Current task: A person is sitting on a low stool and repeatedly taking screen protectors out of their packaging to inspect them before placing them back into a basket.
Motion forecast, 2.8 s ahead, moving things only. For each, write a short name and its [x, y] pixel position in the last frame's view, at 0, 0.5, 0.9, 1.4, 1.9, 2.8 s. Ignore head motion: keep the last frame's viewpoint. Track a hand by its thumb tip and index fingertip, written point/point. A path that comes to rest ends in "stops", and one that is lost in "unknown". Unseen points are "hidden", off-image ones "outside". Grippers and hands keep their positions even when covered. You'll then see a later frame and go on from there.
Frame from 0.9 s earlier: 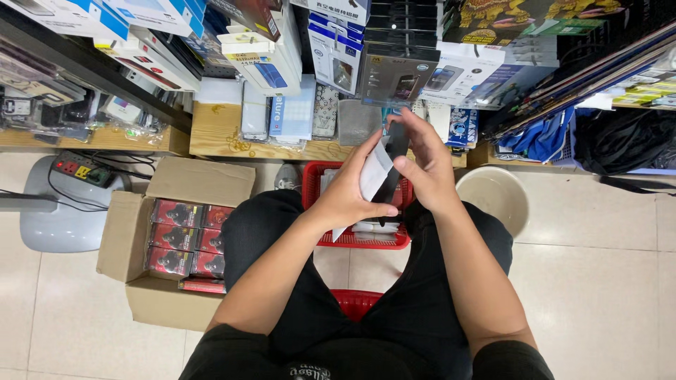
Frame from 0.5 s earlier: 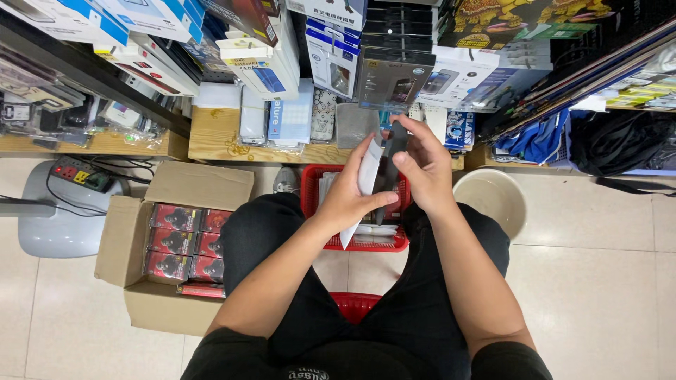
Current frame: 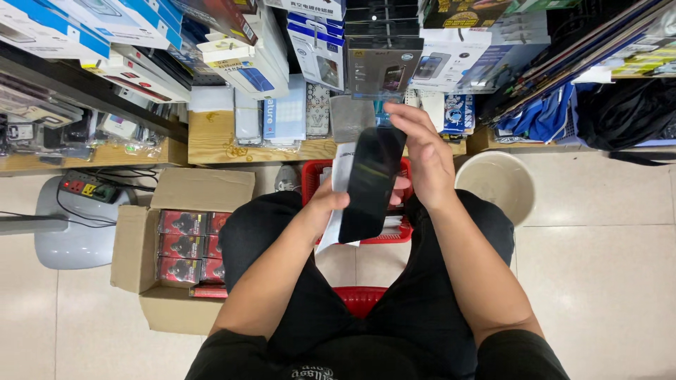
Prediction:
black glass screen protector: [372, 183] [381, 192] [386, 176] [374, 171] [364, 174] hidden
white paper sleeve: [338, 192] [344, 213] [353, 204] [351, 188] [348, 185] [331, 187]
left hand: [364, 214]/[383, 152] [358, 176]/[404, 179] [362, 165]/[383, 159] [361, 160]/[362, 137] [379, 182]/[373, 142] [336, 134]/[345, 140]
right hand: [432, 145]/[391, 117] [434, 148]/[386, 119] [427, 120]/[389, 112] [396, 122]/[380, 113] [384, 155]/[372, 110] [336, 215]/[320, 169]

